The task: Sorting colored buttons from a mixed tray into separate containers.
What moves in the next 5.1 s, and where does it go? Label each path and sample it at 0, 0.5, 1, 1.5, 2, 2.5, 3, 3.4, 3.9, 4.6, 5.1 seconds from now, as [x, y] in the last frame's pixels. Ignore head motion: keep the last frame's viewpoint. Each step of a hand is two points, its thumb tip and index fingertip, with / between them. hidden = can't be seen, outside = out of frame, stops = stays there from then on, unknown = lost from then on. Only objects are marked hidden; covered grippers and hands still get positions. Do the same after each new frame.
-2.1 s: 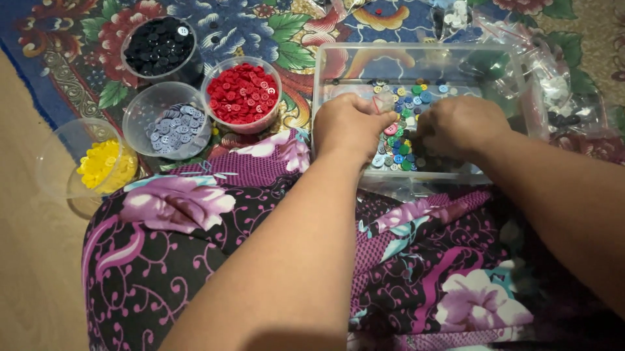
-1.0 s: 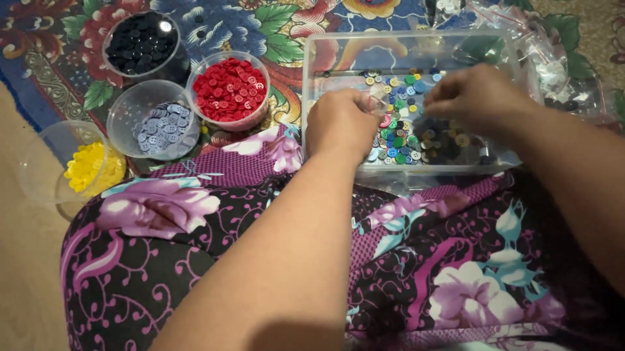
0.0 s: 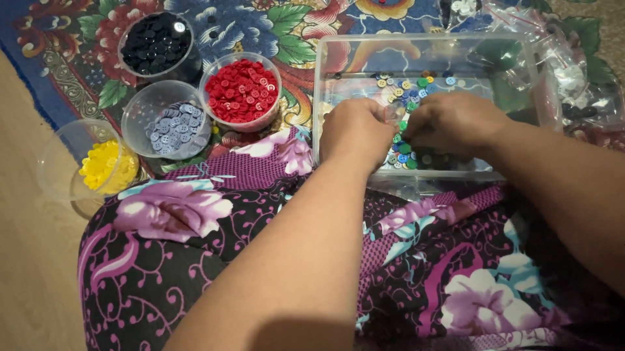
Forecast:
small clear plastic bag: [393, 114] [392, 114] [393, 113] [400, 120] [397, 124] [398, 125] [400, 125] [400, 132] [386, 119] [394, 118] [394, 119]
left hand: [389, 122]/[390, 129] [391, 128]/[386, 134] [390, 128]/[388, 132] [397, 126]/[390, 135] [398, 130]/[396, 132] [396, 133]/[394, 135] [398, 135]/[395, 138] [393, 138]/[396, 144] [385, 127]/[384, 128] [392, 129]/[391, 133] [392, 131]/[392, 133]
right hand: [419, 143]/[412, 135] [409, 110]/[407, 111] [450, 125]/[449, 116] [430, 126]/[430, 125] [400, 132]/[413, 128] [497, 128]/[507, 130] [471, 117]/[471, 118] [409, 137]/[405, 135] [444, 164]/[440, 164] [447, 115]/[454, 111] [452, 123]/[455, 117]

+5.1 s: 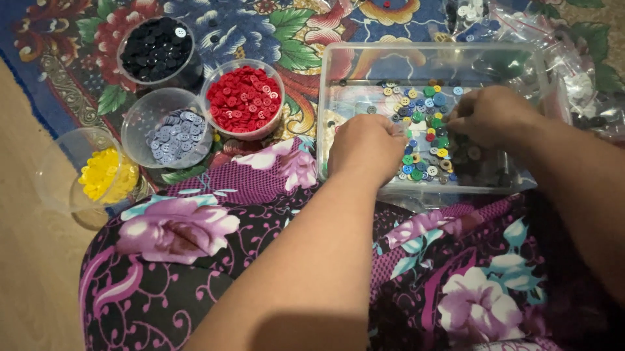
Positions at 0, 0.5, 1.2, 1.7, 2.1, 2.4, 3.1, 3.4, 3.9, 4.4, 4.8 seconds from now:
left hand: [397, 141]/[397, 142] [398, 143]/[397, 144] [402, 146]/[400, 152] [394, 148]/[402, 154] [399, 140]/[387, 143] [389, 138]/[393, 144] [391, 134]/[396, 138] [394, 145]/[400, 149] [398, 147]/[400, 153] [397, 153]/[398, 153] [395, 153]/[395, 157]
right hand: [457, 129]/[459, 123] [446, 121]/[455, 115] [421, 157]/[411, 150] [462, 161]/[451, 150] [459, 179]/[458, 165] [456, 170]/[451, 170] [458, 153]/[450, 150] [441, 163]/[439, 160] [429, 130]/[432, 139] [473, 142]/[464, 134] [473, 153]/[474, 151]

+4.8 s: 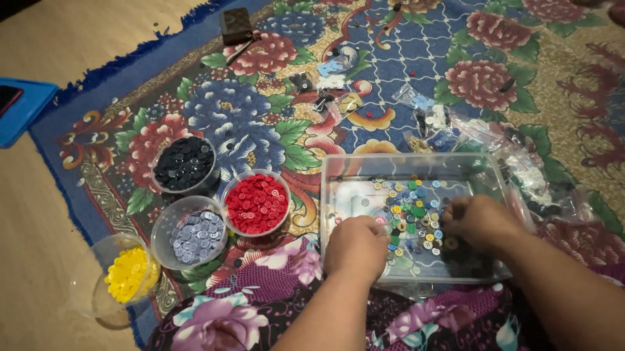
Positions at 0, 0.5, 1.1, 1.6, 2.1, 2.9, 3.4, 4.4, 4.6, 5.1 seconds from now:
small clear plastic bag: [383, 227] [389, 229] [388, 228] [393, 232] [398, 239] hidden hidden hidden hidden hidden
left hand: [381, 241]/[382, 243] [388, 245]/[386, 245] [389, 245]/[389, 242] [392, 246]/[389, 245] [387, 241]/[382, 245] [377, 242]/[376, 241] [382, 237]/[381, 236] [390, 229]/[386, 228] [387, 227]/[384, 226] [384, 223]/[380, 221]
right hand: [448, 232]/[448, 230] [433, 231]/[431, 228] [429, 226]/[435, 228] [403, 230]/[415, 238] [408, 245]/[407, 240] [457, 247]/[454, 243] [453, 246]/[453, 242] [446, 250]/[436, 245] [450, 241]/[442, 231] [458, 225]/[458, 219]

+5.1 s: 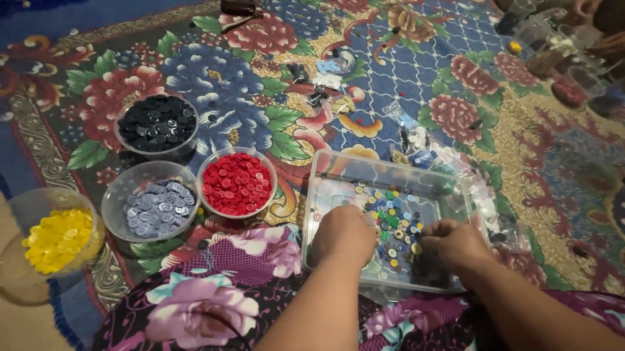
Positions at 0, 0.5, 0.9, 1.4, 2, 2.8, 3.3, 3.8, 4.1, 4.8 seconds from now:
left hand: [366, 230]/[359, 228] [370, 228]/[368, 231] [369, 233]/[365, 234] [374, 228]/[365, 238] [368, 226]/[366, 235] [357, 239]/[365, 249] [372, 234]/[371, 241] [365, 229]/[367, 235] [356, 230]/[358, 238] [352, 240]/[353, 242]
right hand: [422, 243]/[421, 238] [408, 240]/[405, 229] [398, 237]/[401, 232] [390, 236]/[388, 236] [399, 230]/[399, 233] [407, 229]/[412, 230] [423, 250]/[419, 233] [440, 239]/[437, 227] [425, 236]/[420, 232] [412, 250]/[407, 241]

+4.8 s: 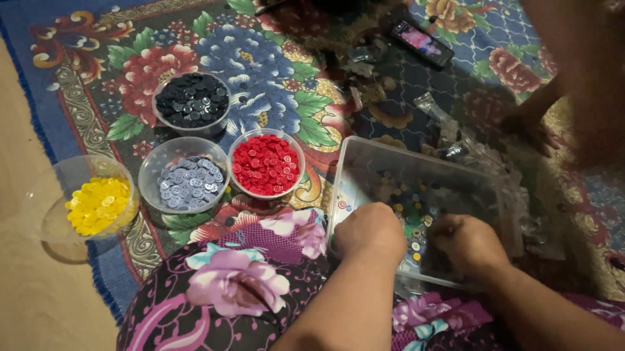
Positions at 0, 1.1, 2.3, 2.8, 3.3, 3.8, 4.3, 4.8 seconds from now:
left hand: [378, 230]/[379, 232] [380, 226]/[377, 228] [396, 218]/[385, 224] [398, 222]/[388, 226] [395, 231]/[385, 231] [399, 231]/[385, 234] [391, 240]/[382, 240] [393, 246]/[385, 244]
right hand: [435, 246]/[430, 237] [435, 227]/[434, 226] [461, 233]/[457, 214] [459, 231]/[456, 214] [446, 228]/[446, 216] [436, 229]/[437, 222] [444, 223]/[444, 221] [438, 226]/[435, 217]

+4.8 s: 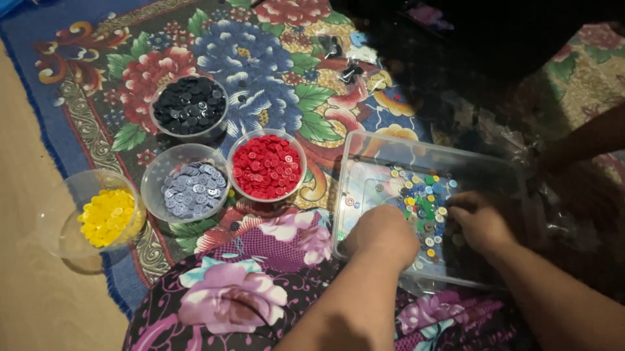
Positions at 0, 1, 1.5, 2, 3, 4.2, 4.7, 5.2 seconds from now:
small clear plastic bag: hidden hidden hidden [416, 212] [415, 216] [419, 214] [426, 232] [415, 210]
left hand: [401, 240]/[394, 238] [400, 235]/[390, 238] [404, 231]/[395, 239] [414, 219]/[414, 224] [408, 220]/[408, 223] [420, 230]/[410, 225] [424, 249]/[416, 248] [417, 212]/[413, 204]
right hand: [453, 215]/[451, 205] [458, 192]/[445, 177] [448, 184]/[452, 181] [446, 186]/[453, 185] [415, 218]/[418, 218] [458, 187]/[463, 192] [431, 230]/[434, 234] [467, 209]/[461, 199]

